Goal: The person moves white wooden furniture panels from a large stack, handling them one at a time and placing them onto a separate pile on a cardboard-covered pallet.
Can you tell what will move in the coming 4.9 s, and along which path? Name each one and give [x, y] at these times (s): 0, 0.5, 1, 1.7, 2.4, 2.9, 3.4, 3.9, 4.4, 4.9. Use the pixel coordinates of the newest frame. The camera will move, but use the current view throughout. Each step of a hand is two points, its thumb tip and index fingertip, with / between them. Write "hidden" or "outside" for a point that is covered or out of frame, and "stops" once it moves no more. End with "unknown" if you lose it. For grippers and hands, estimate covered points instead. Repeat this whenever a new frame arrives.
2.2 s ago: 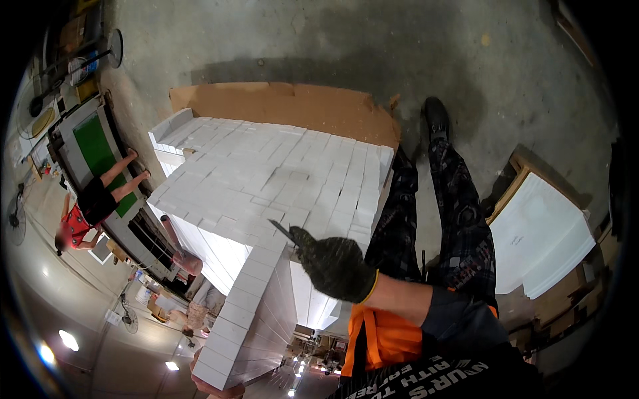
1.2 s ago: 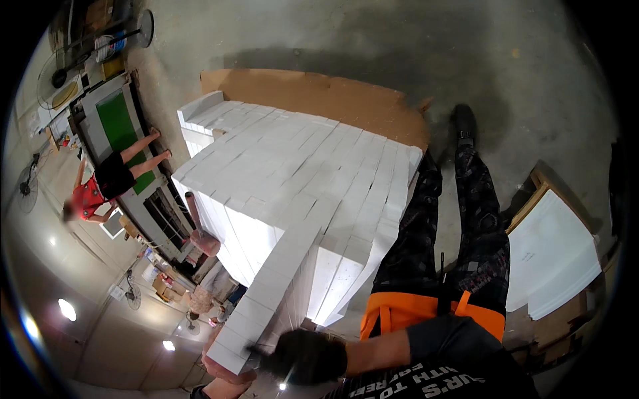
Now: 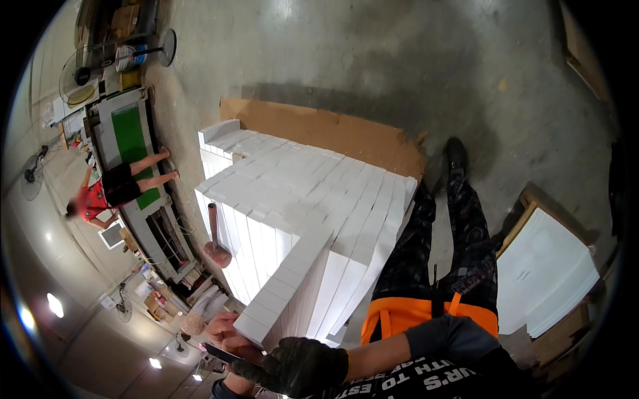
black scraper blade: [222, 354] [239, 354] [231, 356] [237, 344] [237, 336] [252, 316] [256, 308] [257, 307] [265, 301] [272, 284]
left hand: [227, 350]/[241, 332] [227, 350]/[235, 330] [226, 349]/[236, 328] [226, 336]/[235, 321] [225, 336]/[236, 322] [237, 319]/[254, 318] [243, 312]/[255, 298] [247, 309]/[258, 295] [254, 300]/[263, 291] [265, 279]/[276, 272]
right hand: [267, 373]/[255, 361] [272, 351]/[249, 324] [268, 295]/[255, 277] [328, 216]/[331, 196] [274, 320]/[257, 307] [371, 237]/[374, 217] [305, 272]/[293, 264] [362, 252]/[371, 249] [272, 258]/[274, 253] [509, 187]/[513, 170]

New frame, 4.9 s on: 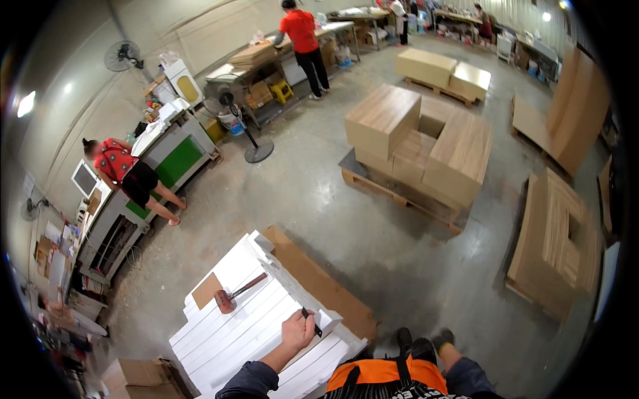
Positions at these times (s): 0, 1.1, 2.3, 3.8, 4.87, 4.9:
black scraper blade: [312, 322] [307, 286] [275, 303] stops
tall stack of white panels: [275, 354] [275, 354] [275, 354] [275, 361] [280, 368] [279, 368]
left hand: [311, 318]/[313, 320] [303, 291]/[314, 288] [393, 309]/[388, 308] [352, 317]/[348, 314] [365, 325]/[362, 319] [364, 326]/[363, 319]
right hand: [429, 338]/[433, 331] [456, 261]/[458, 261] [285, 301]/[289, 298] [335, 313]/[346, 319] [306, 334]/[315, 337] [299, 335]/[309, 339]

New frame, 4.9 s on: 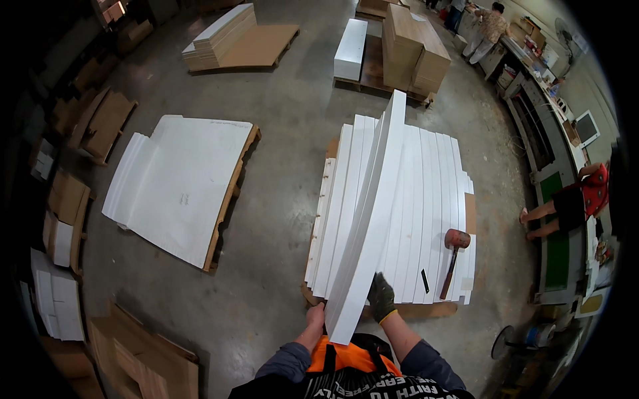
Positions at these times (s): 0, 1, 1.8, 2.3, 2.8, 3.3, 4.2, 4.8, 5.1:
tall stack of white panels: [370, 219] [382, 192] [386, 176] [382, 171] [373, 171] [370, 172] [362, 189] stops
left hand: [322, 305]/[327, 309] [344, 198]/[337, 198] [358, 190]/[344, 187] unknown
right hand: [380, 273]/[368, 272] [409, 201]/[391, 204] [385, 190]/[375, 192] [377, 191]/[371, 191] [369, 193]/[365, 189] [363, 194]/[359, 190] [350, 371]/[341, 364] [352, 365]/[342, 359] [352, 361]/[341, 355]

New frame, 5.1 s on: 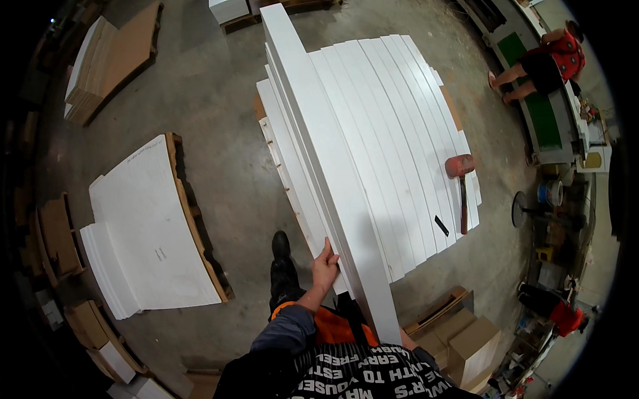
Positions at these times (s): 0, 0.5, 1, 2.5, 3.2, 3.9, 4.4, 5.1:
red rubber mallet: [462, 184] [462, 184] [462, 184] [462, 184] [462, 184] [462, 184] [459, 179] [368, 219]
tall stack of white panels: [327, 178] [328, 176] [333, 198] stops
left hand: [336, 256]/[326, 239] [332, 256]/[323, 237] [314, 258]/[320, 256] [353, 333]/[347, 330] [418, 222]/[397, 221] [431, 220]/[418, 223] [438, 197]/[433, 205] [356, 237]/[349, 241]
right hand: [402, 317]/[390, 316] [389, 308]/[376, 307] [360, 299]/[354, 289] [460, 294]/[458, 297] [484, 276]/[481, 278] [500, 237]/[499, 240] [491, 270]/[490, 264] [491, 258]/[492, 254]

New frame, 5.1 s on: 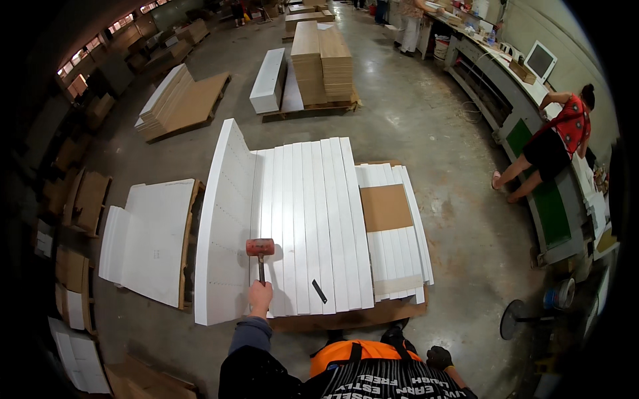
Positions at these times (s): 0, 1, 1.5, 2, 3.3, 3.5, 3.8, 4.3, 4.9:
black scraper blade: [319, 291] [320, 297] [319, 301] [286, 300] [276, 298] stops
left hand: [268, 284]/[264, 287] [329, 315]/[329, 309] [324, 311]/[324, 320] [286, 308]/[291, 312] [336, 318]/[338, 294] [338, 318]/[339, 293] [338, 318]/[342, 292] stops
right hand: [425, 362]/[428, 357] [434, 370]/[436, 366] [431, 366]/[434, 363] [431, 369]/[434, 365] [352, 312]/[358, 296] [356, 307]/[356, 295] [355, 308]/[355, 300] [341, 312]/[354, 287] [352, 299]/[360, 289]

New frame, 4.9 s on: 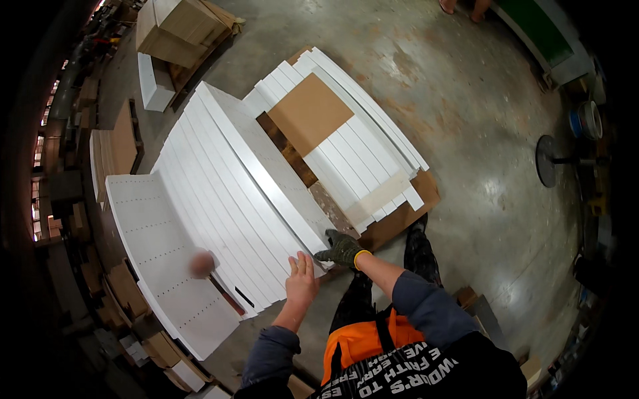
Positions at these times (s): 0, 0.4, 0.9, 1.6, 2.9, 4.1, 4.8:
long narrow white panel: [262, 180] [277, 174] [317, 159] [329, 144] [322, 152] [212, 234] [218, 234]
left hand: [315, 282]/[307, 257] [318, 282]/[307, 258] [334, 269]/[313, 251] [364, 197]/[337, 200] [372, 222]/[363, 217] [281, 260]/[271, 260] [285, 268]/[267, 270]
right hand: [319, 257]/[330, 232] [329, 259]/[336, 238] [360, 245]/[362, 228] [373, 236]/[388, 207] [389, 276]/[388, 262] [294, 315]/[300, 302] [297, 317]/[301, 307]

